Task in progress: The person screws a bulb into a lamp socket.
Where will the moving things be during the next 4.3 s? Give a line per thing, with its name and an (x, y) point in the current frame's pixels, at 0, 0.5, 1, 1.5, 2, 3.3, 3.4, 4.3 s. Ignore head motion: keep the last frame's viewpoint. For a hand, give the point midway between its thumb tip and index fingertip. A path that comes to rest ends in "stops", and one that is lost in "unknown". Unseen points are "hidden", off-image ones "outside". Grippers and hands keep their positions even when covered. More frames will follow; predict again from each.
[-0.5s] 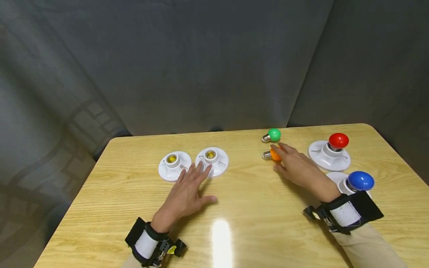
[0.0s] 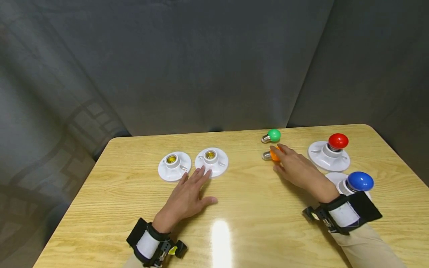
white lamp socket: (211, 161) (211, 161) (212, 162) (216, 165) (220, 168) (237, 180) stops

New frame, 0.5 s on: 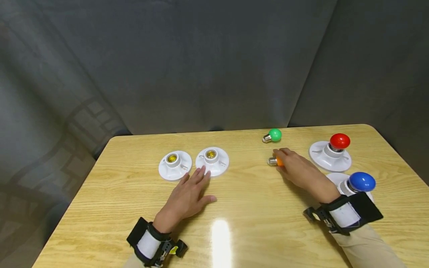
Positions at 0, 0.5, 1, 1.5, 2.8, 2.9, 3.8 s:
white lamp socket: (212, 161) (212, 161) (217, 164) (221, 167) (238, 180) stops

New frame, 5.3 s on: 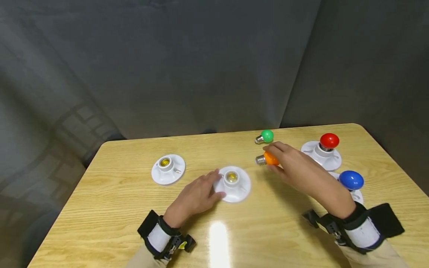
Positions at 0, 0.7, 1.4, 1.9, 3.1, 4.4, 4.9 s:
orange light bulb: (269, 159) (265, 162) (262, 165) (262, 168) (253, 180) (242, 193) (241, 192)
white lamp socket: (233, 183) (235, 187) (238, 191) (240, 193) (243, 199) (241, 202) (240, 204)
left hand: (225, 185) (228, 188) (231, 191) (232, 192) (234, 195) stops
right hand: (270, 161) (265, 164) (263, 168) (262, 172) (255, 183) (245, 191) (241, 194)

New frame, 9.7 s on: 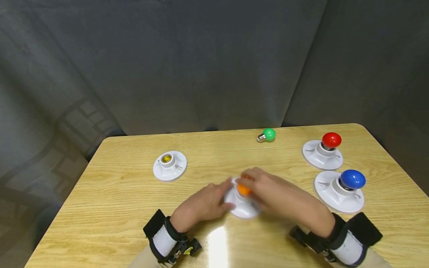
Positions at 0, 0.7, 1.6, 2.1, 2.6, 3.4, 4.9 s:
orange light bulb: (245, 189) (244, 189) (245, 186) (245, 187) (245, 189) (245, 189) (277, 163)
white lamp socket: (243, 199) (243, 200) (243, 201) (243, 201) (244, 200) (244, 200) (273, 175)
right hand: (248, 192) (249, 191) (246, 189) (244, 189) (248, 192) (246, 191) (277, 166)

